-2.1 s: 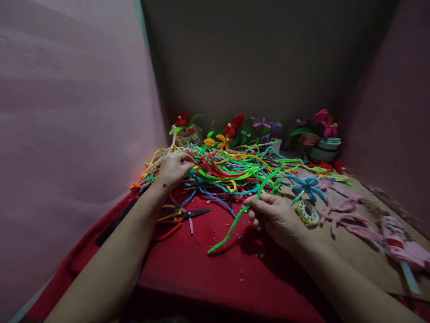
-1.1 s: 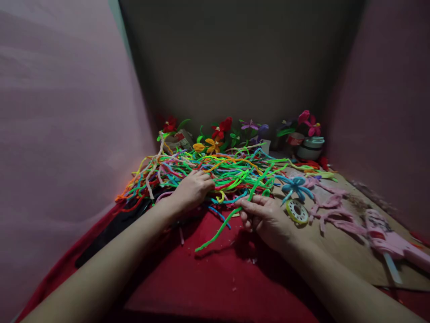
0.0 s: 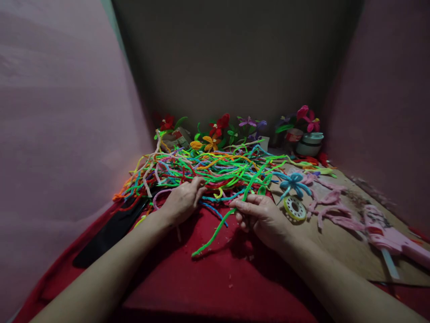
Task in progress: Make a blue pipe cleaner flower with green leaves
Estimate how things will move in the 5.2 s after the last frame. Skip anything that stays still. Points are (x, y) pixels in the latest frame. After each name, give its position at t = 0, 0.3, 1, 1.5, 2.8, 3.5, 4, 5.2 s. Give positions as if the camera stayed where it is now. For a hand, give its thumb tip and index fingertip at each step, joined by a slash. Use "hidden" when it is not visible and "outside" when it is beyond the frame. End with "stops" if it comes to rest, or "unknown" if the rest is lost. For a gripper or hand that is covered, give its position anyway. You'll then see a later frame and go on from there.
green pipe cleaner: (243, 202) (243, 201) (243, 200) (219, 190) (247, 186) (227, 200) (232, 189) (232, 190)
green pipe cleaner: hidden hidden hidden (202, 174) (198, 164) (222, 191) (236, 188) (237, 194)
left hand: (204, 189)/(204, 187) (185, 176)/(187, 171) (188, 176)/(193, 175) (190, 180)/(198, 179) (160, 170)/(168, 164) (193, 166)/(196, 165) (239, 200)/(229, 190) (237, 189)/(234, 183)
right hand: (235, 201)/(232, 207) (234, 202)/(232, 207) (235, 201)/(231, 205) (220, 186)/(217, 189) (248, 182)/(236, 191) (224, 189)/(227, 206) (231, 179)/(228, 185) (236, 194)/(237, 186)

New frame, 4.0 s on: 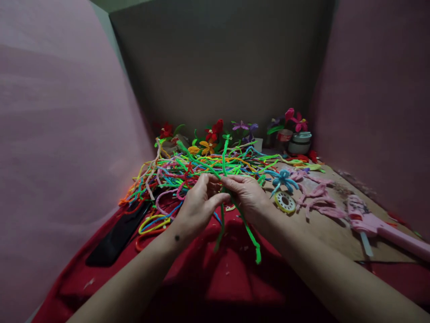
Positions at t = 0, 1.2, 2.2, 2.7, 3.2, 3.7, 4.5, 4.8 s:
green pipe cleaner: (223, 187) (225, 188) (225, 189) (225, 190) (224, 186) (226, 182) (217, 198) (212, 216)
green pipe cleaner: (227, 185) (229, 191) (229, 193) (228, 193) (234, 190) (235, 186) (215, 199) (208, 219)
left hand: (230, 195)/(221, 187) (229, 186)/(227, 182) (225, 192)/(225, 192) (225, 191)/(224, 195) (218, 192)/(217, 192) (191, 177)/(189, 179) (187, 166)/(184, 170) (193, 169)/(194, 173)
right hand: (221, 178)/(221, 183) (228, 191)/(229, 184) (225, 192)/(225, 185) (225, 191)/(227, 187) (227, 185)/(231, 187) (232, 182)/(235, 182) (221, 201)/(222, 201) (214, 217)/(213, 217)

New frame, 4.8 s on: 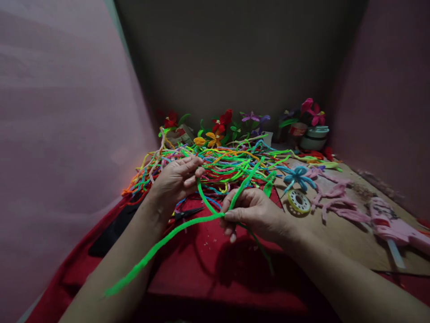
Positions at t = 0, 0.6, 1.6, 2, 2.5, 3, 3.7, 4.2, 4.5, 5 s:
green pipe cleaner: (222, 214) (221, 206) (196, 141) (205, 177) hidden hidden hidden hidden hidden hidden
green pipe cleaner: (218, 216) (222, 206) (225, 208) (223, 205) (224, 205) (223, 207) (223, 205) (223, 206) (224, 206) (234, 195)
green pipe cleaner: hidden hidden hidden hidden hidden hidden hidden (207, 170) (201, 159) (192, 141)
left hand: (201, 161)/(202, 165) (206, 166)/(204, 166) (181, 152)/(186, 154) (194, 174)/(197, 181) (213, 165)/(213, 169) (215, 168)/(215, 173) (212, 168)/(214, 171) (206, 165)/(207, 166) (202, 158)/(201, 159) (196, 143)/(197, 141)
right hand: (226, 215)/(224, 215) (226, 206)/(226, 203) (222, 211)/(223, 207) (224, 211)/(223, 208) (223, 209)/(224, 208) (223, 211)/(223, 209) (224, 209)/(223, 208) (223, 210)/(224, 208) (224, 208)/(225, 207) (231, 191)/(233, 192)

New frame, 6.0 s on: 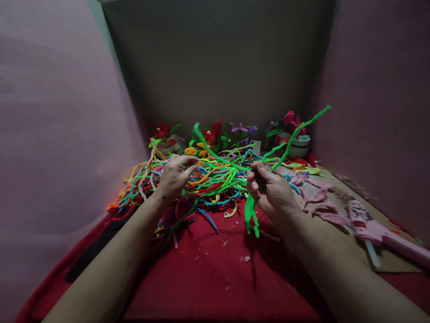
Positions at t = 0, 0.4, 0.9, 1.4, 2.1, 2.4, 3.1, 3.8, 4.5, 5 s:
green pipe cleaner: (263, 170) (259, 181) (264, 180) (267, 184) (249, 188) (233, 202) (225, 207) (232, 191) (231, 195) (229, 193)
green pipe cleaner: (232, 166) (220, 176) (220, 176) (216, 173) (197, 185) (210, 201) (217, 207) (227, 196) (225, 195) (226, 192)
left hand: (193, 165)/(197, 164) (220, 176)/(221, 173) (211, 173)/(209, 178) (198, 168)/(197, 171) (191, 163)/(191, 165) (215, 192)/(216, 192) (222, 200)/(221, 207) (234, 203)/(222, 194) (231, 199)/(229, 183) (229, 192)/(230, 194)
right hand: (260, 160)/(257, 166) (246, 173)/(243, 178) (254, 165)/(250, 169) (255, 167)/(254, 170) (237, 198)/(236, 186) (223, 211)/(221, 203) (227, 223)/(228, 224) (230, 188)/(227, 191) (227, 193)/(224, 197) (228, 197)/(229, 196)

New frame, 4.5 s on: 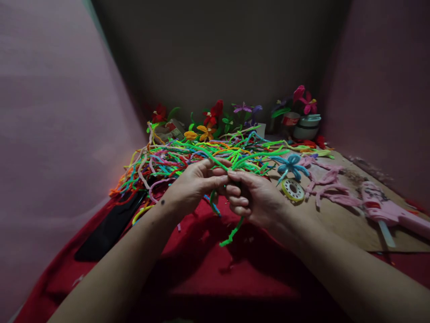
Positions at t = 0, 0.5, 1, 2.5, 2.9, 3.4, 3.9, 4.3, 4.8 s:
green pipe cleaner: (232, 176) (230, 174) (230, 175) (231, 182) (238, 170) (222, 183) (216, 201) (218, 195) (228, 179)
green pipe cleaner: (225, 176) (226, 172) (227, 173) (226, 180) (235, 168) (220, 181) (213, 199) (216, 193) (225, 176)
left hand: (231, 179)/(230, 163) (230, 172)/(231, 175) (223, 177)/(228, 181) (203, 166)/(209, 163) (200, 162)/(201, 165) (230, 182)/(231, 185) (201, 153)/(202, 157) (187, 144)/(190, 146) (228, 175)/(219, 183)
right hand: (228, 173)/(224, 177) (229, 178)/(230, 176) (232, 180)/(229, 184) (227, 184)/(232, 194) (236, 166)/(237, 178) (227, 196)/(229, 209) (219, 210)/(224, 219) (217, 195)/(220, 207) (222, 177)/(223, 190)

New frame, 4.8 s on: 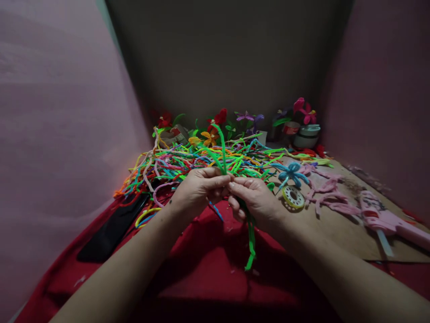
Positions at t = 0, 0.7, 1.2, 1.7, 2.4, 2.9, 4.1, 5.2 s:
green pipe cleaner: (232, 184) (215, 191) (213, 191) (221, 194) (220, 196) (217, 201) (242, 225) (231, 184)
green pipe cleaner: (229, 181) (214, 189) (212, 189) (219, 192) (219, 195) (215, 201) (240, 224) (229, 182)
left hand: (232, 180)/(223, 188) (202, 154)/(197, 161) (199, 155)/(195, 160) (204, 158)/(200, 162) (208, 163)/(205, 167) (228, 192)/(228, 191) (239, 229)/(242, 241) (230, 186)/(228, 190)
right hand: (226, 182)/(227, 195) (217, 201)/(215, 211) (221, 206)/(215, 208) (230, 213)/(226, 214) (229, 219)/(236, 225) (252, 209)/(222, 200) (255, 236)/(264, 259) (236, 188)/(235, 197)

